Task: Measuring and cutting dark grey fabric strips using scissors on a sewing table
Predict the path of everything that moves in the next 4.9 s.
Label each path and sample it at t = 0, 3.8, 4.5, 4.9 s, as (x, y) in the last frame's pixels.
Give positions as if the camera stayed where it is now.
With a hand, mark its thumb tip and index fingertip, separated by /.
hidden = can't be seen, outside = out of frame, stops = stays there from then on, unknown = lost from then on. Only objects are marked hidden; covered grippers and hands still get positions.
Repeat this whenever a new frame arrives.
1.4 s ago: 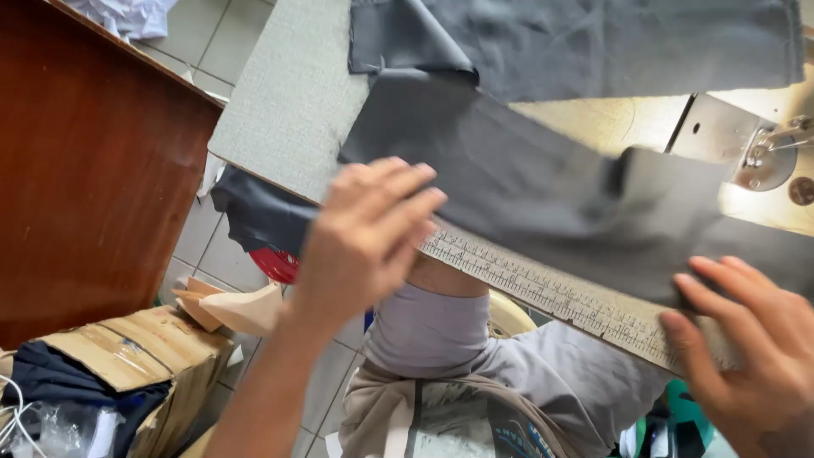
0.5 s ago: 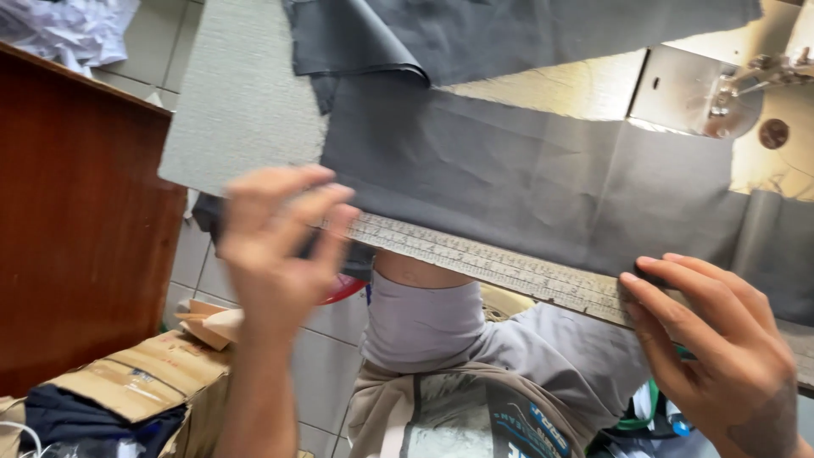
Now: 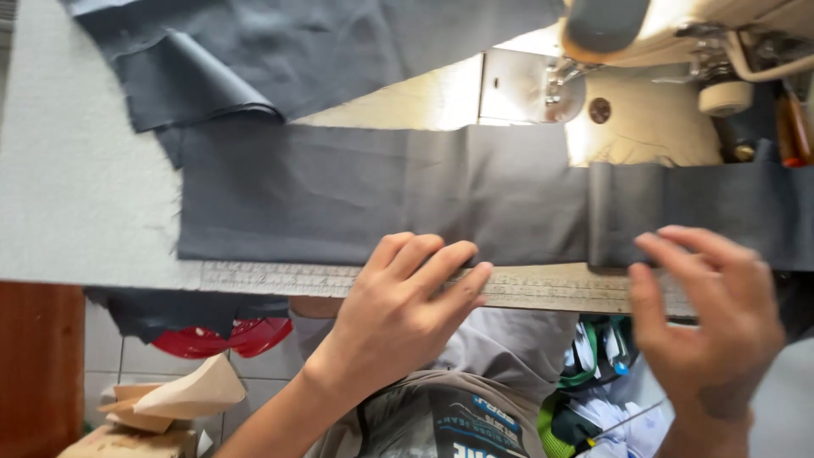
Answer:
dark grey fabric strip: (407, 193) (335, 213) (317, 218) (320, 215)
black tailor's scissors: hidden (588, 340) (510, 362) (478, 336)
left hand: (485, 287)/(483, 270) (437, 292)/(437, 278) (399, 269)/(412, 285) (411, 270)/(418, 284)
right hand: (644, 255)/(645, 239) (593, 421)/(596, 381) (504, 426)/(511, 386) (474, 450)/(490, 361)

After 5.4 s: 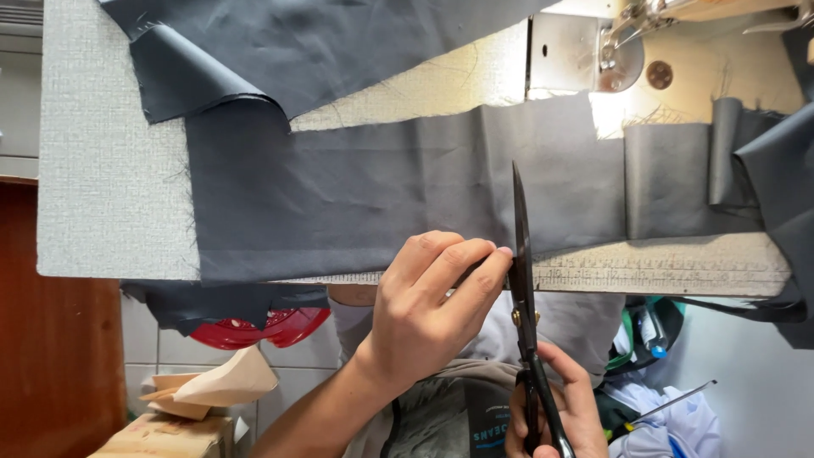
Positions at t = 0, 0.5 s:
right hand: (540, 430)/(530, 344) (508, 426)/(522, 346)

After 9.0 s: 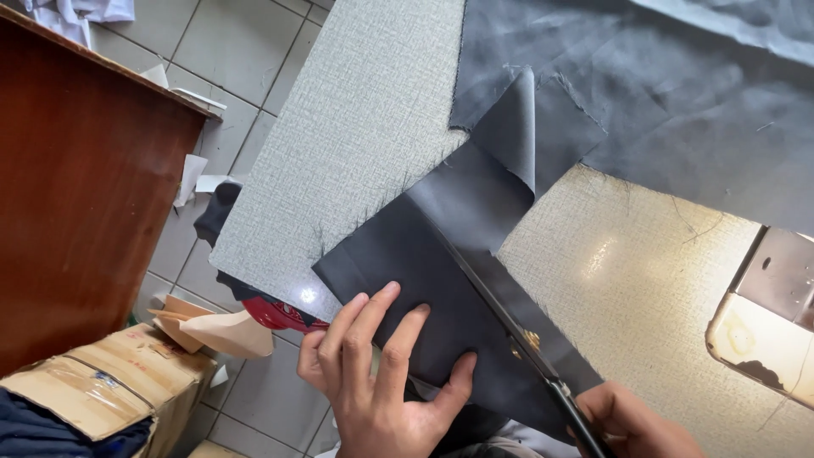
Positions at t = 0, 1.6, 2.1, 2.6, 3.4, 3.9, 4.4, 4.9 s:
dark grey fabric strip: (439, 286) (660, 345) outside outside outside outside outside outside
black tailor's scissors: (525, 346) outside outside stops
left hand: (472, 349)/(422, 315) (683, 420)/(643, 402) outside outside outside outside outside outside
right hand: outside/(577, 443) outside outside/(754, 454) outside outside outside outside outside

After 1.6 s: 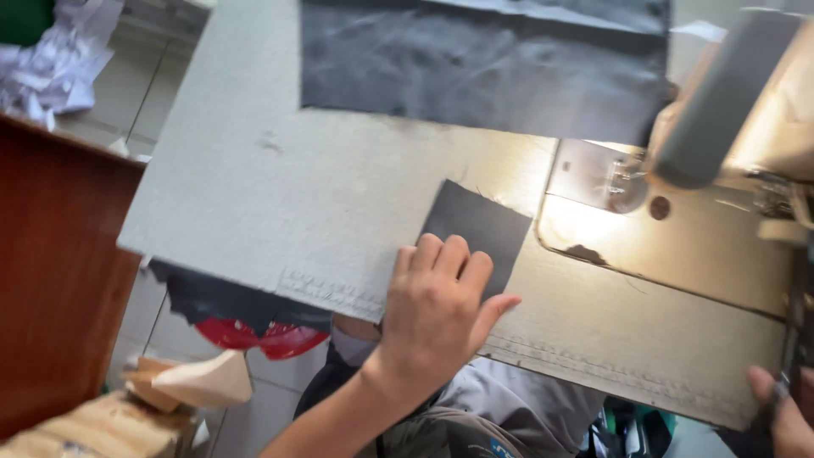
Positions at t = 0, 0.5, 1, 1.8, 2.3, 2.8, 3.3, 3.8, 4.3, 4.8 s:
dark grey fabric strip: (477, 235) (594, 307) (584, 320) (585, 339) (637, 403) (604, 379) (594, 381) (631, 430) (629, 426) (635, 403)
black tailor's scissors: (794, 331) outside stops
left hand: (513, 295)/(468, 280) (605, 345)/(605, 348) (546, 338)/(540, 338) (567, 359)/(548, 295) (599, 410)/(614, 421) (602, 390)/(589, 358) (587, 378)/(574, 364) outside/(635, 415) (612, 401)/(619, 391) (601, 388)/(608, 378)
right hand: (750, 370)/(768, 366) (613, 349)/(588, 320) (614, 332)/(621, 273) (681, 355)/(667, 314) (728, 415)/(690, 398) (609, 386)/(627, 369) (599, 389)/(597, 368) (654, 414)/(613, 396) (643, 422)/(644, 405) (677, 448)/(641, 402)

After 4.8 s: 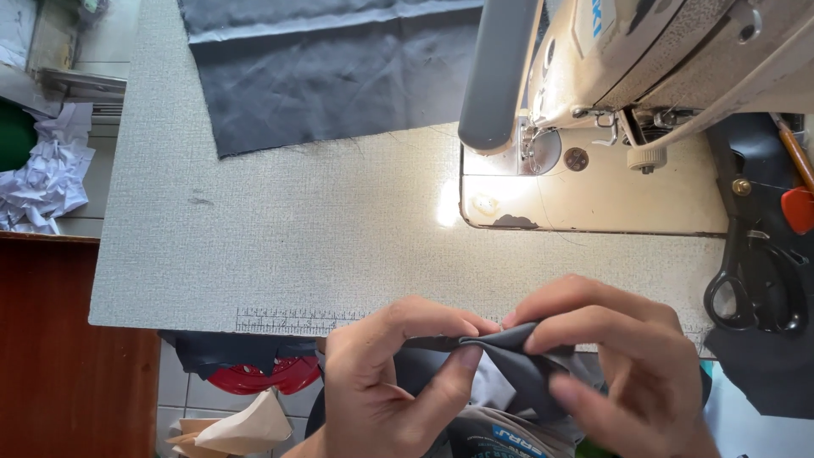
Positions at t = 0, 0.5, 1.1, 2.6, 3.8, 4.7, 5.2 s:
dark grey fabric strip: (511, 354) (529, 355) (520, 348) (504, 319) (556, 358) (482, 326) (463, 311)
left hand: (473, 347)/(475, 336) (475, 358)/(471, 347) (511, 370)/(506, 344) (486, 360)/(443, 294) (482, 371)/(527, 333) (425, 300)/(425, 297) (416, 279)/(422, 272)
right hand: (552, 386)/(533, 351) (543, 377)/(557, 316) (531, 362)/(530, 336) (531, 309)/(542, 307) (633, 350)/(630, 351) (578, 327)/(530, 316) (569, 300)/(503, 277)

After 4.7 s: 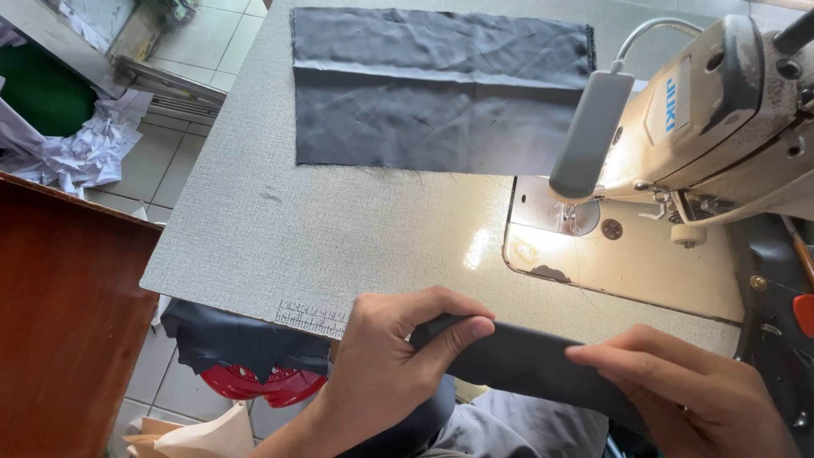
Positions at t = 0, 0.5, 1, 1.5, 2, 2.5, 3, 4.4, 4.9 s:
dark grey fabric strip: (528, 361) (512, 344) (544, 330) (582, 350) (577, 390) (573, 371) (566, 365) (568, 375) (558, 373)
left hand: (489, 325)/(486, 324) (482, 305)/(488, 300) (581, 373)/(579, 344) (594, 425)/(629, 390) (579, 370)/(568, 350) (560, 360)/(569, 348) (551, 352)/(553, 342) (552, 355)/(562, 342) (542, 357)/(549, 343)
right hand: (613, 380)/(567, 363) (604, 355)/(547, 322) (587, 346)/(553, 306) (596, 366)/(567, 323) (595, 392)/(562, 358) (596, 393)/(600, 383) (562, 394)/(598, 368) (613, 416)/(576, 373) (576, 404)/(579, 378)

